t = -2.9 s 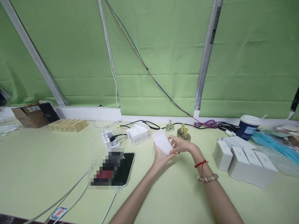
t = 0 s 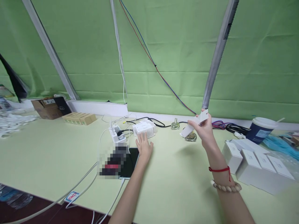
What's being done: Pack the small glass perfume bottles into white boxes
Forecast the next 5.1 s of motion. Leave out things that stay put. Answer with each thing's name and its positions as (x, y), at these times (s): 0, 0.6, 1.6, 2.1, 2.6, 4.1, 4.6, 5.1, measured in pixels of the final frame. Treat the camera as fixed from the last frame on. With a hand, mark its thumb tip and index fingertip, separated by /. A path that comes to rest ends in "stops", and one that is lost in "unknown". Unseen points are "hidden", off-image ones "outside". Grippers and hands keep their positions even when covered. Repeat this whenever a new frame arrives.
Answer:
white folded cardboard insert: (194, 124) (194, 125) (195, 125) (194, 126) (189, 129) hidden hidden (180, 133)
white perfume carton with red print: (144, 126) (145, 128) (163, 144) (161, 145) (165, 147) (173, 150) (173, 150) hidden
left hand: (150, 142)/(145, 133) (147, 141)/(143, 132) (170, 154)/(167, 142) (167, 152)/(162, 141) (159, 134)/(167, 139) (172, 149)/(171, 140) (173, 150)/(172, 142) unknown
right hand: (189, 121)/(201, 110) (188, 121)/(201, 110) (198, 113)/(199, 109) (195, 121)/(195, 110) (192, 115)/(191, 112) unknown

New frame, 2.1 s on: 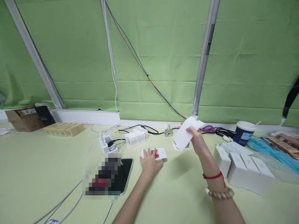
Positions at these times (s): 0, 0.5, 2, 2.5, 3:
white folded cardboard insert: (185, 134) (181, 136) hidden hidden (174, 141)
white perfume carton with red print: (155, 154) (159, 156) (167, 158) (167, 159) hidden
left hand: (161, 161)/(156, 150) (152, 143)/(162, 147) (167, 158)/(165, 148) (168, 159)/(166, 150) unknown

